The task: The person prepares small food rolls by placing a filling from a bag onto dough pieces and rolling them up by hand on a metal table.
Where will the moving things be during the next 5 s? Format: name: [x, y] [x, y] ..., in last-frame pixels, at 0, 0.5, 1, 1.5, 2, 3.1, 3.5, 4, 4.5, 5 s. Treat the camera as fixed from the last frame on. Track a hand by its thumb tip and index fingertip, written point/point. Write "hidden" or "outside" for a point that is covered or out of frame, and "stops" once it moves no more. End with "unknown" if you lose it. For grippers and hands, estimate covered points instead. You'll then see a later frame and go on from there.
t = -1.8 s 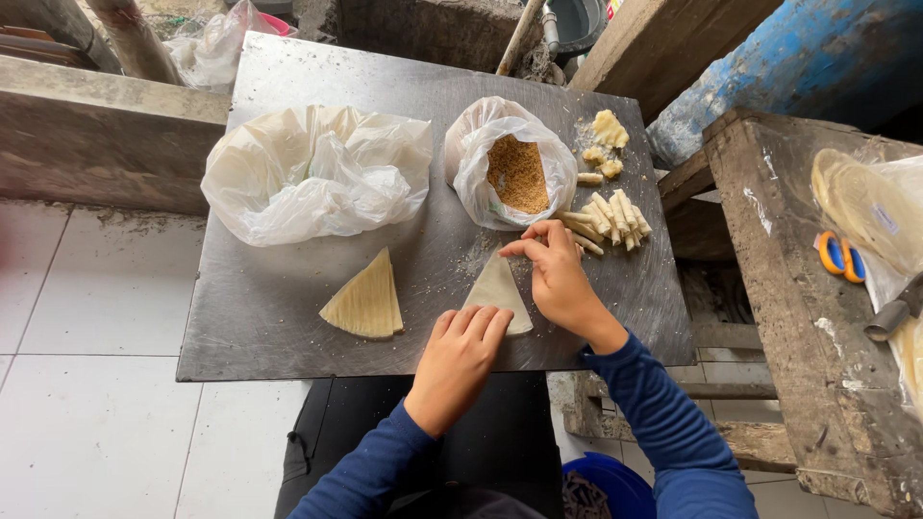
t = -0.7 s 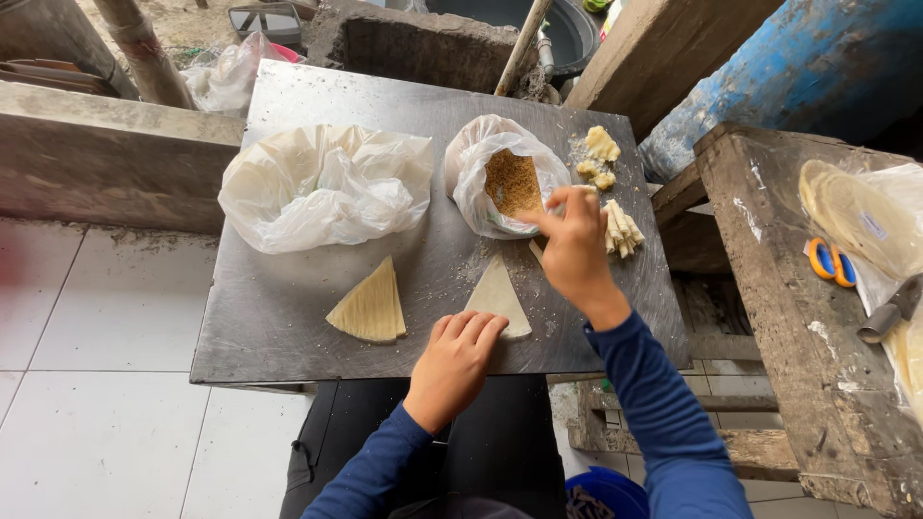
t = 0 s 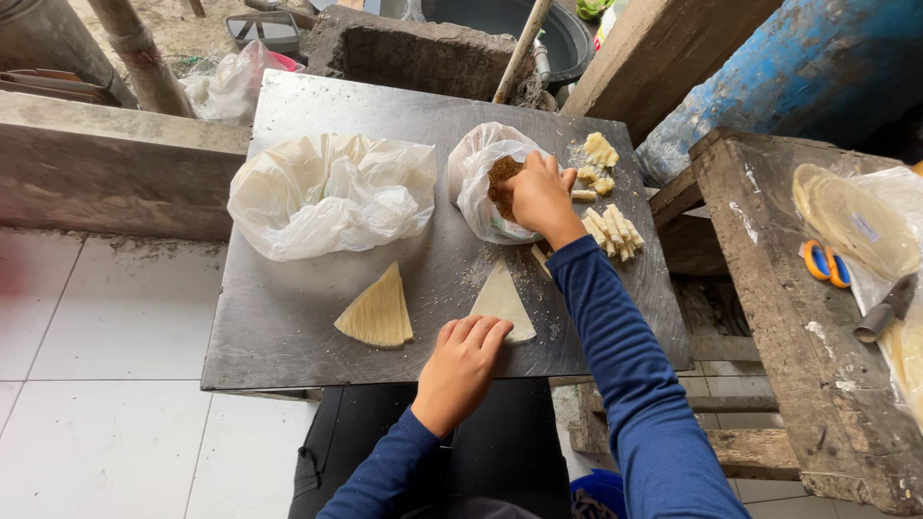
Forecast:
left hand: [488, 353]/[505, 324] [481, 325]/[476, 294] [488, 324]/[480, 289] [487, 324]/[479, 289] [485, 325]/[478, 291] [480, 321]/[471, 288] stops
right hand: [519, 199]/[498, 191] [560, 250]/[532, 232] [533, 316]/[501, 310] [545, 279]/[525, 282] [505, 198]/[502, 196] [540, 313]/[503, 308] [539, 331]/[518, 316] [504, 197]/[509, 181] [512, 220]/[517, 221] [522, 316]/[516, 311]

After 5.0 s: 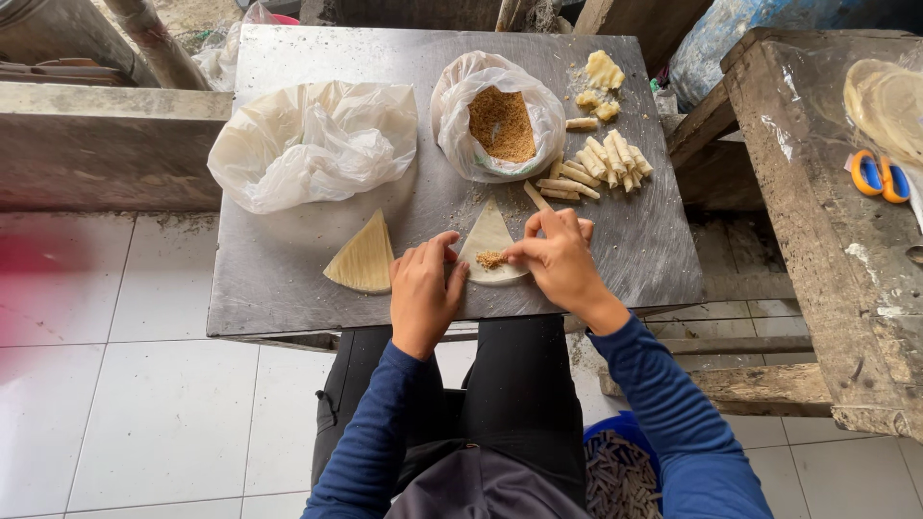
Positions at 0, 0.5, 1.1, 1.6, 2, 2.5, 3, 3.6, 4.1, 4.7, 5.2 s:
left hand: [465, 264]/[455, 236] [459, 261]/[457, 232] [485, 262]/[483, 230] [490, 275]/[486, 231] [490, 290]/[490, 248] [489, 259]/[487, 233] [482, 246]/[486, 225] [482, 246]/[485, 215] [480, 233]/[476, 203] [493, 255]/[474, 226] [489, 258]/[481, 240]
right hand: [513, 261]/[507, 256] [521, 270]/[532, 257] [509, 267]/[526, 257] [503, 267]/[509, 246] [501, 272]/[497, 253] [496, 247]/[497, 244] [500, 245]/[503, 241] [497, 255]/[500, 244] [495, 241]/[502, 234] [496, 253]/[504, 245] [498, 260]/[504, 255]

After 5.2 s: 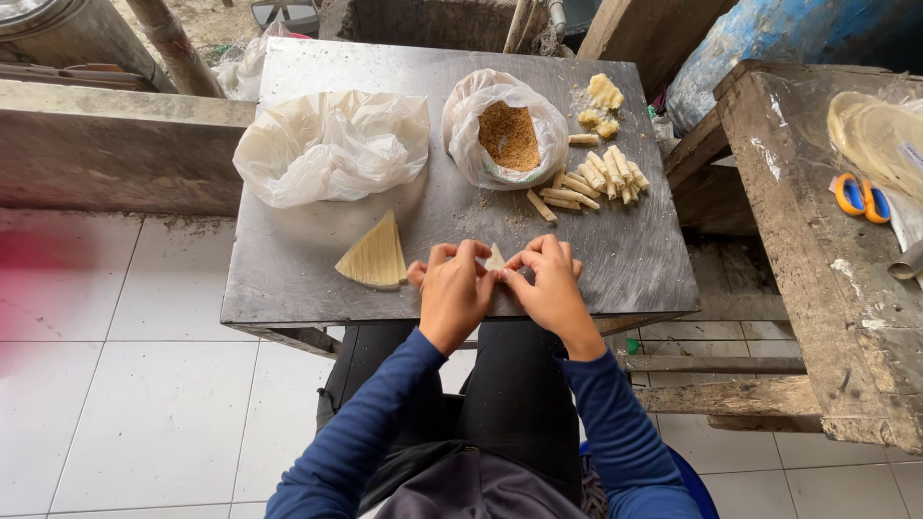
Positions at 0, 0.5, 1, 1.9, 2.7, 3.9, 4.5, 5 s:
triangular dough wrapper: [495, 264] [484, 209] [485, 242] hidden hidden hidden hidden hidden
triangular dough wrapper: [375, 255] [375, 255] [375, 255] [376, 257] [486, 240] [491, 247] stops
left hand: [492, 267]/[486, 251] [476, 202]/[469, 165] [360, 261]/[344, 239] [352, 273]/[323, 244] [483, 286]/[494, 250] stops
right hand: [501, 271]/[506, 266] [482, 201]/[493, 195] [498, 239]/[501, 237] [390, 252]/[390, 248] [608, 127]/[586, 105] [609, 133]/[588, 126] [520, 229]/[494, 221] [517, 235]/[489, 221]

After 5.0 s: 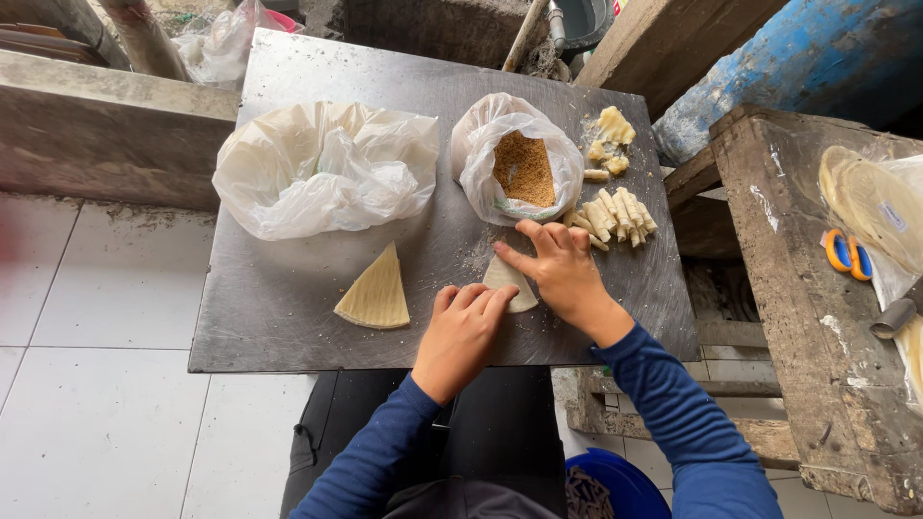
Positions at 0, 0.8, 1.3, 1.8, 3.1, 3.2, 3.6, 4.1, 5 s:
left hand: [492, 318]/[510, 285] [490, 319]/[510, 289] [489, 318]/[509, 287] [486, 320]/[505, 288] [484, 298]/[485, 267] [484, 299]/[483, 267] [487, 295]/[466, 259] [505, 293]/[505, 266] [501, 303]/[507, 277]
right hand: [529, 263]/[499, 246] [535, 256]/[511, 240] [530, 197]/[516, 194] [521, 185]/[503, 180] [533, 297]/[516, 279] [537, 304]/[531, 291] [525, 298]/[540, 287] [516, 296]/[527, 287] [508, 293]/[518, 280]

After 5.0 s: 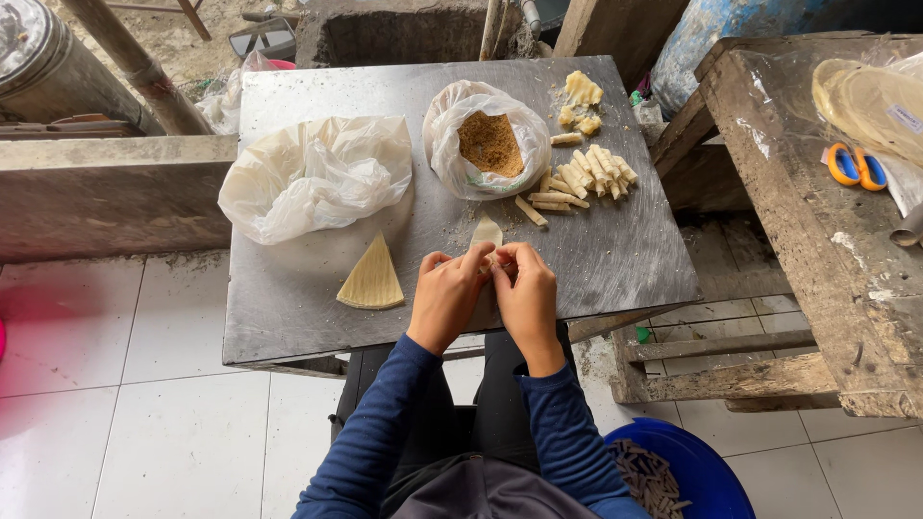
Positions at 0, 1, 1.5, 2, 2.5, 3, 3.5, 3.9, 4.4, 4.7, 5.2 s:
triangular dough wrapper: [487, 242] [483, 239] [484, 244] [484, 247] [481, 253] [483, 270] [470, 269] [465, 261] hidden hidden hidden
triangular dough wrapper: [372, 277] [372, 277] [372, 277] [372, 277] [372, 277] [372, 277] [372, 277] [372, 277] [372, 277] [356, 278] [394, 231]
left hand: [488, 273]/[489, 248] [491, 254]/[472, 218] [483, 255]/[473, 230] [486, 252]/[474, 229] [473, 267]/[474, 246] [478, 276]/[474, 252] [442, 262]/[416, 227] [352, 292]/[324, 269] [360, 314]/[329, 278] [348, 312]/[317, 275] [348, 315]/[308, 278]
right hand: [494, 263]/[501, 250] [487, 259]/[496, 246] [489, 259]/[500, 249] [491, 252]/[499, 245] [493, 267]/[496, 263] [486, 276]/[490, 266] [460, 243]/[482, 234] [475, 266]/[476, 249] [480, 231]/[483, 209] [357, 315]/[357, 299] [412, 218]/[413, 218]

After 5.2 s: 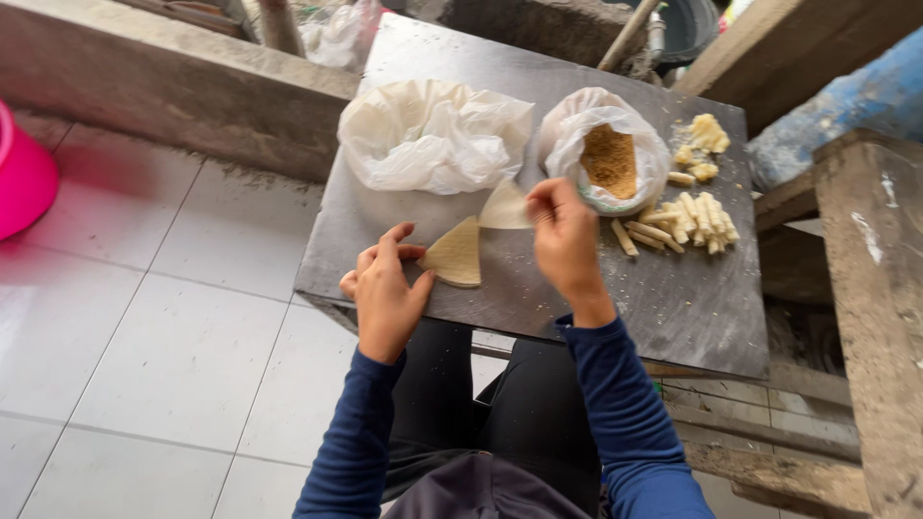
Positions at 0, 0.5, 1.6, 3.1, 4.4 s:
triangular dough wrapper: [506, 208] [583, 241] [581, 249] stops
left hand: [432, 274]/[407, 226] [558, 289]/[572, 249] [568, 296]/[574, 262] stops
right hand: [529, 201]/[530, 201] [593, 262]/[587, 252] [706, 146]/[695, 136] [644, 236]/[616, 209] [628, 179]/[605, 165]

